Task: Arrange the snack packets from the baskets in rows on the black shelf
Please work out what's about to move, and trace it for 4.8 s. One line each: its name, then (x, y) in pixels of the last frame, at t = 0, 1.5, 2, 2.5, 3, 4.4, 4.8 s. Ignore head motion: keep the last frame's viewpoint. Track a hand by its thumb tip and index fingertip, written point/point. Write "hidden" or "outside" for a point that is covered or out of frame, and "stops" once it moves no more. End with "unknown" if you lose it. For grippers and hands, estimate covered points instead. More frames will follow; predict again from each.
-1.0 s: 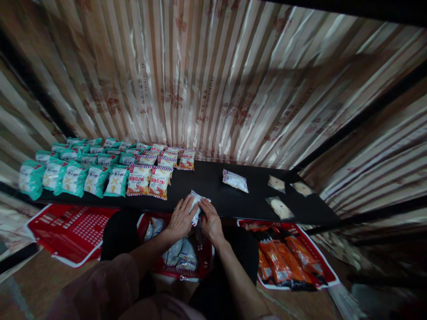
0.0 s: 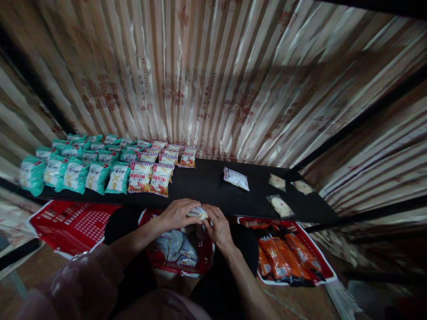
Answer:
white and orange snack packet with striped edges: (198, 213) (199, 213) (200, 207) (197, 200) (198, 194) (192, 176) (191, 170)
left hand: (200, 222)/(201, 206) (199, 211)/(198, 206) (197, 214)/(194, 209) (194, 208)/(191, 203) (193, 206)/(192, 200) (184, 186)/(184, 183) (185, 185)/(185, 176)
right hand: (202, 217)/(199, 207) (204, 215)/(201, 212) (205, 207)/(201, 208) (201, 210)/(199, 208) (201, 204)/(200, 205) (195, 183)/(195, 184) (195, 178)/(195, 178)

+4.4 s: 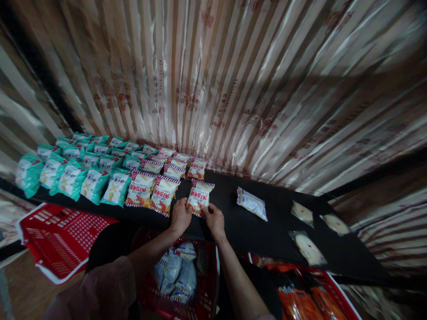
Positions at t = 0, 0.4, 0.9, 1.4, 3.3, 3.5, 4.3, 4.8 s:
white and orange snack packet with striped edges: (199, 196) (199, 189) (197, 181) (197, 177) (196, 173) (196, 174) (192, 181) (192, 181)
left hand: (188, 206)/(189, 201) (190, 204)/(190, 193) (191, 198)/(189, 186) (189, 195)/(189, 182) (188, 197)/(191, 185) (189, 198)/(191, 185) (194, 228)/(202, 220) (196, 268)/(201, 263)
right hand: (202, 205)/(202, 205) (202, 197)/(202, 196) (200, 189)/(200, 188) (199, 185)/(199, 185) unknown

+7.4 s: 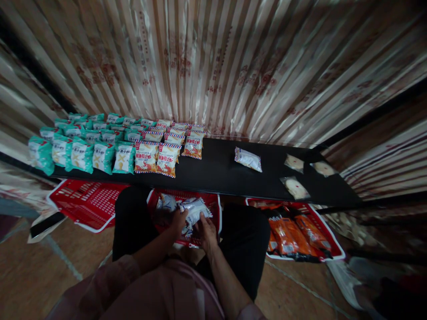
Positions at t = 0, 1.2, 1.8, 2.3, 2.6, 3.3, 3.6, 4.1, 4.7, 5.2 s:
left hand: (189, 208)/(188, 210) (182, 216)/(180, 210) (187, 223)/(192, 215) (191, 231)/(196, 220) (190, 228)/(195, 220) (189, 230)/(195, 220) (190, 231)/(196, 221) (189, 232)/(194, 220) (189, 222)/(192, 216) (191, 216)/(191, 214)
right hand: (201, 212)/(202, 216) (197, 216)/(201, 217) (197, 216)/(202, 218) (198, 216)/(203, 219) (198, 216)/(201, 219) (200, 214)/(201, 217) (200, 214)/(202, 218) (200, 212)/(201, 216) (201, 213)/(211, 208) (202, 213)/(199, 212)

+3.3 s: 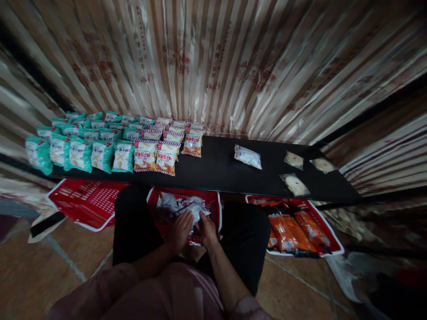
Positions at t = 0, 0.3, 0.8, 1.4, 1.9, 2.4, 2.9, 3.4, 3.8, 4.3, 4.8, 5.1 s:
left hand: (190, 228)/(195, 218) (190, 229)/(196, 219) (189, 230)/(194, 218) (189, 219)/(192, 213) (191, 214)/(191, 212) (191, 209)/(190, 209) unknown
right hand: (201, 212)/(201, 215) (200, 212)/(202, 216) (200, 210)/(201, 214) (202, 210)/(211, 205) (202, 211)/(199, 210) (198, 213)/(193, 214) (197, 213)/(194, 218) (203, 211)/(199, 215) (207, 211)/(202, 216) (208, 211)/(201, 216) (206, 212)/(200, 215) (199, 215)/(197, 212)

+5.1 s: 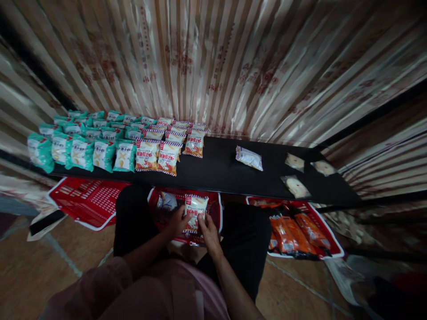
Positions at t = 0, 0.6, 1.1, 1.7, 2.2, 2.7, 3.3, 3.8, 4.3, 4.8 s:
white and orange snack packet with striped edges: (195, 214) (198, 215) (199, 206) (196, 195) (198, 181) (197, 173) (198, 163) (196, 159) (196, 153) (195, 150)
left hand: (193, 215)/(191, 211) (195, 216)/(194, 210) (195, 223)/(193, 206) (194, 208)/(192, 197) (193, 193)/(190, 189) (192, 184)/(189, 181) (188, 175)/(187, 171) (189, 176)/(188, 165) (189, 174)/(190, 161) (189, 171)/(190, 159)
right hand: (200, 216)/(198, 213) (199, 224)/(200, 215) (199, 216)/(201, 208) (199, 209)/(201, 195) (199, 194)/(201, 182) (200, 185)/(200, 177) (198, 174)/(200, 168) (198, 168)/(200, 162) (197, 163)/(200, 157) (196, 160)/(197, 155)

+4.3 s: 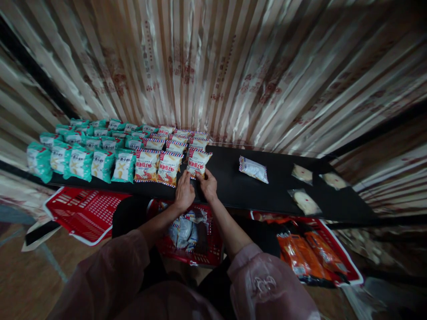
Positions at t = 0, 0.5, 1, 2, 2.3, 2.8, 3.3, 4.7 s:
right hand: (198, 174)/(201, 168) (197, 171)/(198, 166) (196, 170)/(197, 166) (197, 169)/(201, 163) (197, 168)/(200, 163) (197, 169)/(204, 161) (196, 166)/(202, 160) (197, 155)/(201, 151)

